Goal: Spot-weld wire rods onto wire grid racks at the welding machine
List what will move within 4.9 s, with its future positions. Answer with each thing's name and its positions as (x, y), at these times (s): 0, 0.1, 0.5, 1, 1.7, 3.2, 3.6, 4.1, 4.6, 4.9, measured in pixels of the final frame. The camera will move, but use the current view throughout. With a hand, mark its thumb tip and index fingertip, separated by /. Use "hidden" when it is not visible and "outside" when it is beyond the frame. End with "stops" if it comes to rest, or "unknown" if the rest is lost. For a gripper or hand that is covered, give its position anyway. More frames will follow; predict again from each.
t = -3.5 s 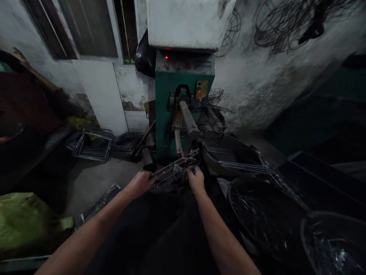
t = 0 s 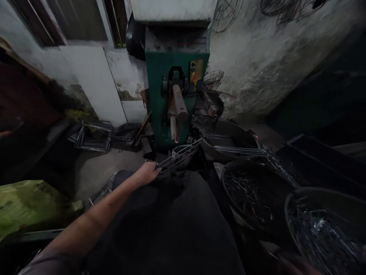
wire grid rack: (179, 157) (181, 158) (189, 148) (187, 144) (183, 145) (183, 144) (183, 141) (183, 141) (184, 140) (185, 139)
left hand: (160, 169)/(157, 173) (162, 168)/(159, 173) (169, 161)/(166, 166) (171, 157)/(169, 162) (171, 152)/(170, 156) (170, 152)/(169, 156) (170, 152)/(169, 156) (170, 151)/(169, 155) (171, 149)/(170, 153) (174, 147)/(172, 152)

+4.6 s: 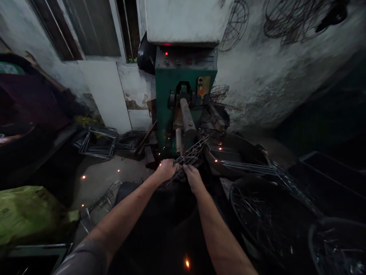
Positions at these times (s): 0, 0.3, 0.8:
right hand: (182, 164)/(181, 169) (178, 167)/(177, 169) (177, 173)/(178, 173)

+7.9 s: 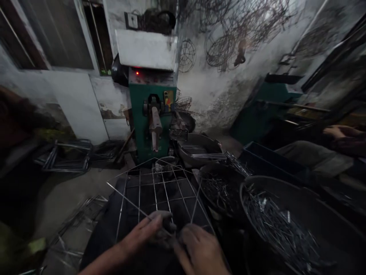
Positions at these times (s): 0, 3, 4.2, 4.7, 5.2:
wire grid rack: (159, 199) (175, 182) (175, 187) (156, 204) (155, 207)
right hand: (176, 241)/(175, 244) (197, 210)/(198, 201) (203, 224)/(203, 221) (198, 226)/(197, 224) (187, 186)/(187, 186)

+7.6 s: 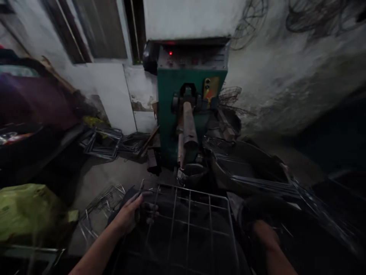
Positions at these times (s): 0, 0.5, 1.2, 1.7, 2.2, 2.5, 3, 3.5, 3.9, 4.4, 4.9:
wire grid rack: (180, 229) (172, 241) (164, 253) (163, 252) (165, 251) (164, 252) (162, 250) (162, 252) (163, 249) (159, 249) (161, 231)
short bent wire rod: hidden hidden (176, 201) (178, 199) (181, 198) (181, 199) (179, 198) (179, 198) (177, 199) (170, 199) (169, 187)
left hand: (144, 195)/(149, 194) (140, 196)/(148, 193) (139, 203)/(147, 199) (139, 203)/(147, 198) (137, 206)/(145, 200) (136, 206)/(144, 199) (135, 204)/(144, 198) (136, 206)/(144, 200) (133, 207)/(142, 201) (123, 211)/(132, 203) (127, 198)/(135, 192)

